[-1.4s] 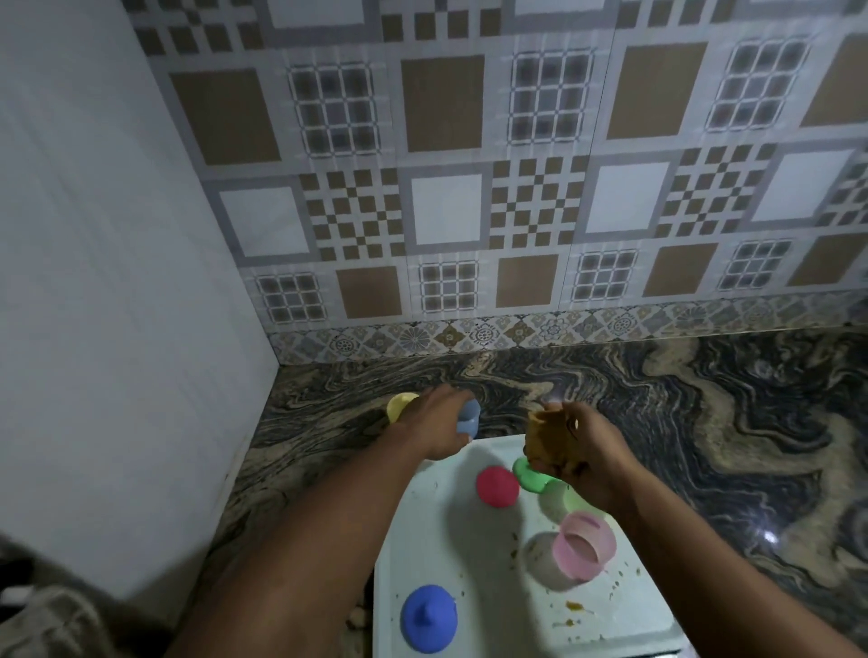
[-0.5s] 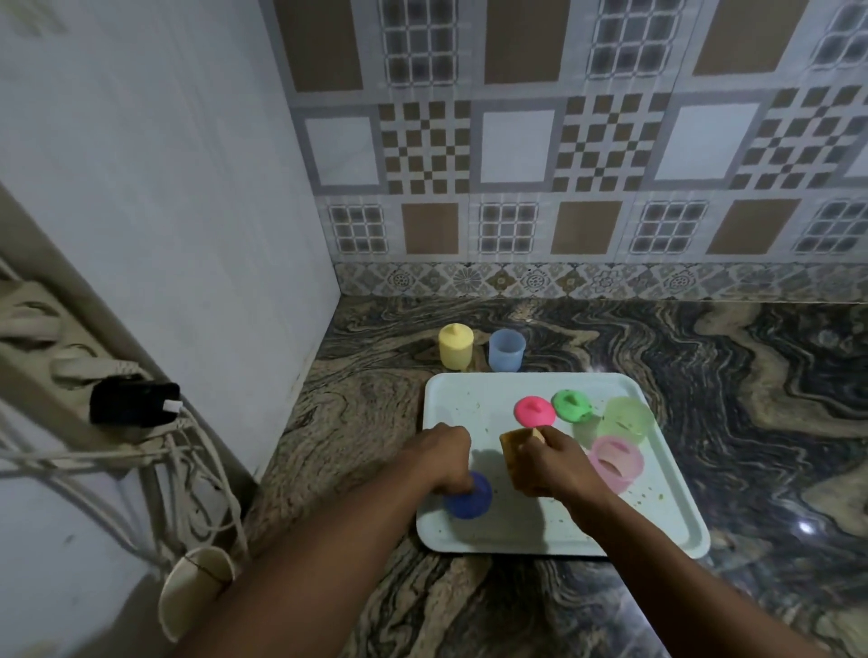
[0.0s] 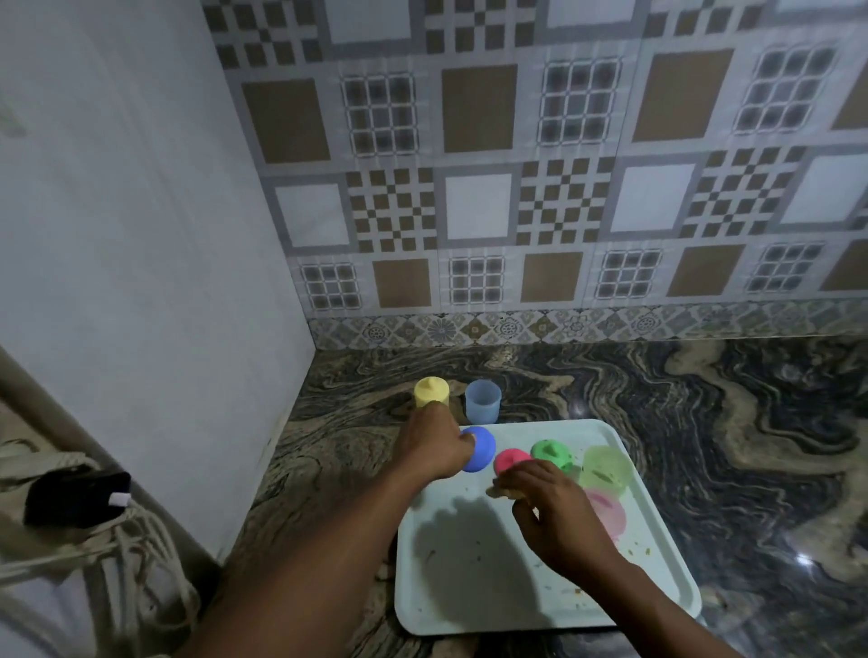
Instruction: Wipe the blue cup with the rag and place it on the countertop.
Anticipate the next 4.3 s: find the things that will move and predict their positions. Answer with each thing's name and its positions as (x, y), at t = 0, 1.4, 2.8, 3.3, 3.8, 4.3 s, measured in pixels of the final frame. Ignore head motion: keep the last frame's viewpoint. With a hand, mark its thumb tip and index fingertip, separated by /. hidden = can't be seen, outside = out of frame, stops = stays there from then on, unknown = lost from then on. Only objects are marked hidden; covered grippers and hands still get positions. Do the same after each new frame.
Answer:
yellow-brown rag: (502, 491) (524, 424) (533, 399) (522, 399) (544, 385) (560, 418)
blue lid with knob: (475, 448) (501, 415) (515, 408) (507, 406) (520, 387) (486, 392)
left hand: (468, 437)/(449, 452) (482, 355)/(493, 387) (509, 349)/(516, 390) (498, 347)/(510, 380) (511, 359)/(523, 348) (488, 390)/(483, 385)
right hand: (523, 498)/(495, 480) (519, 412)/(521, 416) (531, 381)/(532, 397) (524, 375)/(525, 394) (542, 371)/(537, 385) (563, 401)/(550, 409)

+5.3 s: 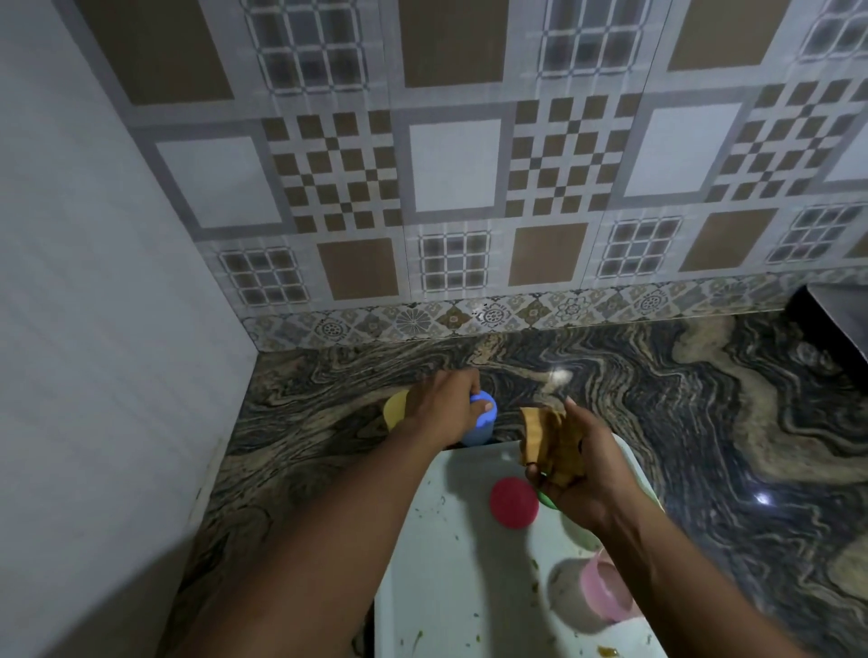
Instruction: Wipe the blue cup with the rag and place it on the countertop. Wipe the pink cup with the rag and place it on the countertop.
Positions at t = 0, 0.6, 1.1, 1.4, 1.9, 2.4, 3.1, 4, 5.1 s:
yellow-brown rag: (551, 445) (639, 466) (738, 571) (683, 583) (655, 575) (648, 552) (640, 546) (649, 474) (645, 400)
pink plastic cup: (608, 587) (608, 587) (634, 586) (644, 544) (638, 515) (638, 497) (644, 495) (605, 448) (612, 433)
left hand: (490, 398)/(473, 394) (543, 433)/(539, 408) (642, 611)/(622, 606) (678, 535)/(673, 538) (688, 491)/(669, 495) (676, 480)/(675, 485) (674, 466)/(672, 476) (632, 485)/(608, 419) (636, 475)/(611, 389)
right hand: (559, 400)/(535, 416) (666, 446)/(636, 437) (768, 562)/(732, 540) (723, 528)/(649, 502) (686, 485)/(621, 474) (686, 466)/(625, 466) (687, 455)/(620, 453) (648, 439)/(615, 418) (660, 410)/(620, 394)

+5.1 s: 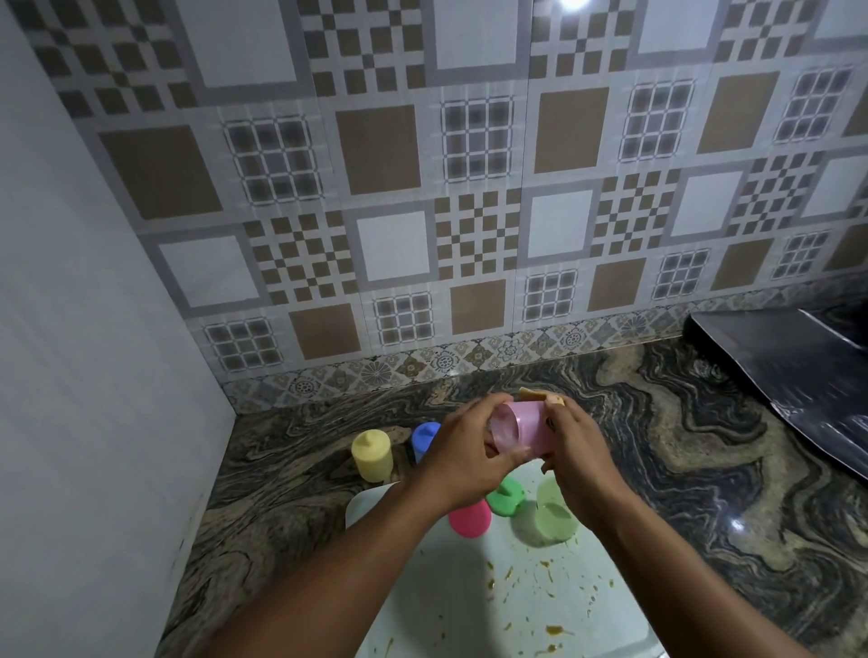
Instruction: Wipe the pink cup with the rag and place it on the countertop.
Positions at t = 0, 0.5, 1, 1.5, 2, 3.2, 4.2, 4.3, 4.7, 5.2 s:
yellow-brown rag: (540, 397) (533, 395) (531, 394) (527, 397) (564, 420) (543, 486) (506, 484) (509, 476) (504, 476) (520, 453)
pink plastic cup: (522, 427) (520, 429) (517, 428) (512, 431) (469, 405) (462, 418) (462, 418) (462, 418) (462, 418) hidden
bright pink lid with knob: (469, 518) (469, 518) (469, 518) (469, 518) (469, 518) (472, 513) (473, 440) (481, 439) (479, 475) (490, 454)
left hand: (538, 453)/(515, 392) (526, 462)/(518, 393) (528, 457)/(514, 396) (527, 464)/(508, 391) (480, 433)/(471, 385) (462, 517)/(474, 499) (470, 443)/(460, 445) (480, 442)/(467, 452) (467, 400)/(473, 427) (481, 379)/(492, 409)
right hand: (551, 403)/(522, 395) (550, 396)/(522, 398) (548, 393)/(519, 394) (546, 395)/(516, 398) (589, 376)/(552, 398) (549, 477)/(534, 472) (516, 445)/(485, 464) (531, 434)/(484, 444) (489, 450)/(493, 452) (502, 431)/(511, 436)

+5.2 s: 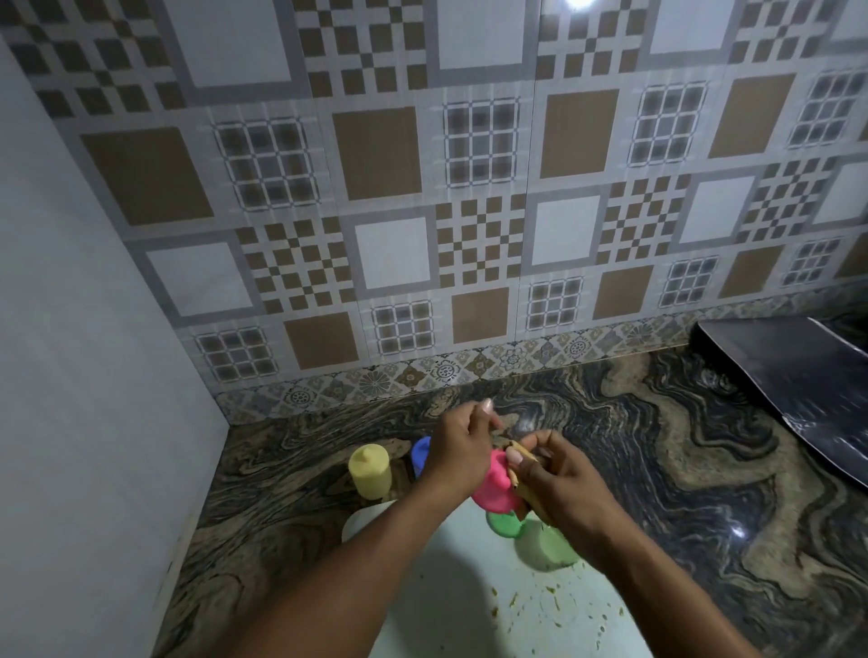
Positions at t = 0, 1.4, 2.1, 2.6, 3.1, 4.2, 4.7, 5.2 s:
yellow-brown rag: (526, 478) (517, 441) (517, 469) (515, 461) (513, 448) (561, 452) (551, 449) (546, 458)
bright pink lid with knob: (496, 483) (499, 445) (495, 474) (495, 467) (498, 458) (458, 425) (475, 438) (477, 437)
left hand: (485, 397)/(497, 428) (457, 380)/(478, 396) (480, 395)/(500, 437) (488, 390)/(507, 430) (469, 392)/(483, 417) (455, 423)/(458, 407) (477, 435)/(475, 427) (479, 435)/(476, 429)
right hand: (508, 454)/(516, 458) (515, 420)/(519, 437) (509, 439)/(513, 453) (509, 431)/(515, 446) (510, 428)/(516, 448) (582, 394)/(547, 424) (548, 410)/(534, 425) (542, 420)/(530, 430)

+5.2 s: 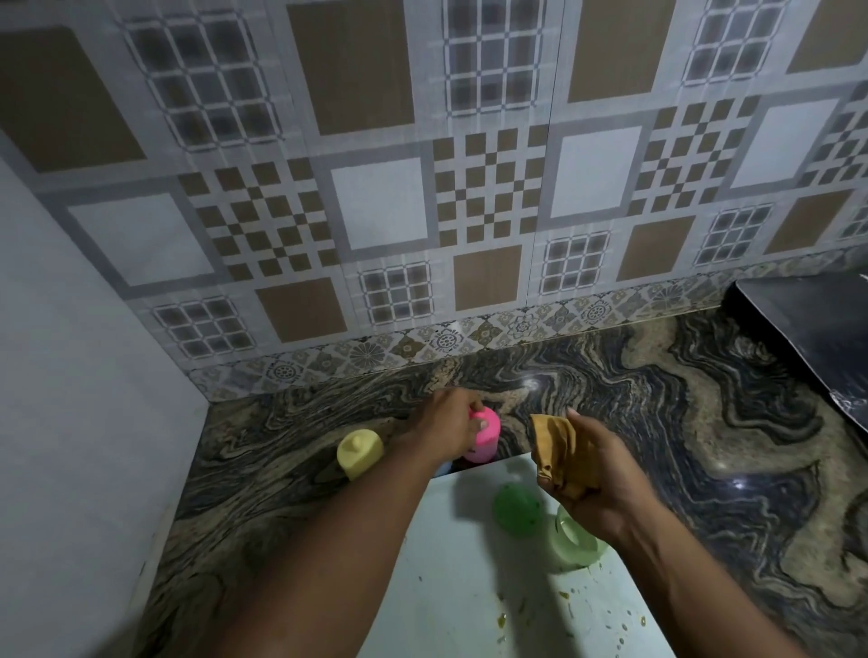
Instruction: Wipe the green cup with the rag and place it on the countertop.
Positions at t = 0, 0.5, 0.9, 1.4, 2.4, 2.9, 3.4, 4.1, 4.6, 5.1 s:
yellow-brown rag: (564, 456) (612, 462) (665, 533) (691, 540) (615, 565) (615, 570) (603, 582) (598, 476) (610, 477) (606, 435)
light green plastic cup: (576, 540) (576, 540) (594, 536) (602, 539) (591, 521) (598, 525) (592, 522) (575, 477) (581, 490) (588, 479)
left hand: (485, 420)/(481, 412) (528, 440)/(526, 435) (610, 569)/(588, 528) (603, 516)/(595, 521) (620, 497)/(612, 496) (617, 492)/(620, 503) (598, 470)/(613, 486) (580, 514)/(581, 431) (603, 526)/(593, 434) (609, 522)/(589, 432)
right hand: (561, 411)/(546, 421) (631, 435)/(599, 427) (693, 513)/(664, 498) (689, 532)/(677, 504) (622, 465)/(578, 487) (614, 476)/(567, 489) (584, 481)/(539, 494) (621, 448)/(570, 433) (625, 448)/(579, 443) (630, 445)/(585, 441)

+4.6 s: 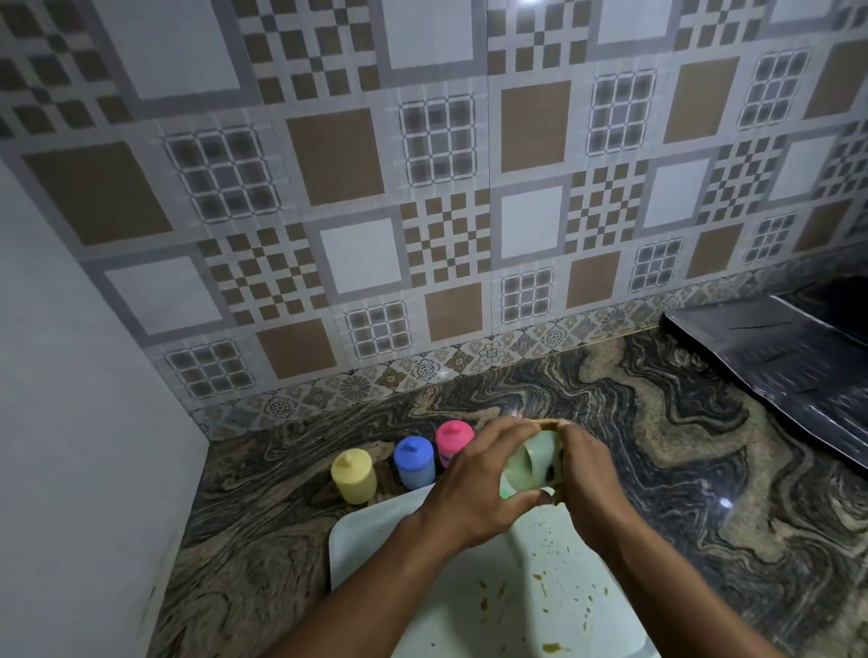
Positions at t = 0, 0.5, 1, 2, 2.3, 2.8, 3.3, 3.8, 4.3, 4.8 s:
yellow-brown rag: (555, 454) (550, 422) (549, 417) (559, 496) (566, 454) (569, 458) (561, 500) (546, 497) (550, 503) (529, 475)
light green plastic cup: (530, 464) (535, 454) (538, 451) (533, 475) (495, 423) stops
green lid with knob: (493, 509) (493, 509) (493, 509) (493, 509) (493, 509) (493, 509) (498, 507) (500, 506) (497, 461) (516, 474)
left hand: (550, 491)/(537, 419) (553, 486)/(533, 417) (545, 480)/(538, 416) (511, 504)/(538, 452) (496, 445)/(496, 394) (505, 443)/(509, 400) (496, 502)/(507, 482) (499, 494)/(498, 484) (496, 454)/(489, 448) (506, 444)/(502, 458)
right hand: (564, 429)/(529, 430) (569, 428)/(534, 428) (567, 421)/(532, 422) (551, 446)/(527, 453) (579, 407)/(553, 426) (563, 418)/(545, 435) (555, 472)/(538, 480) (550, 507)/(529, 485) (552, 499)/(526, 493) (526, 452)/(510, 455)

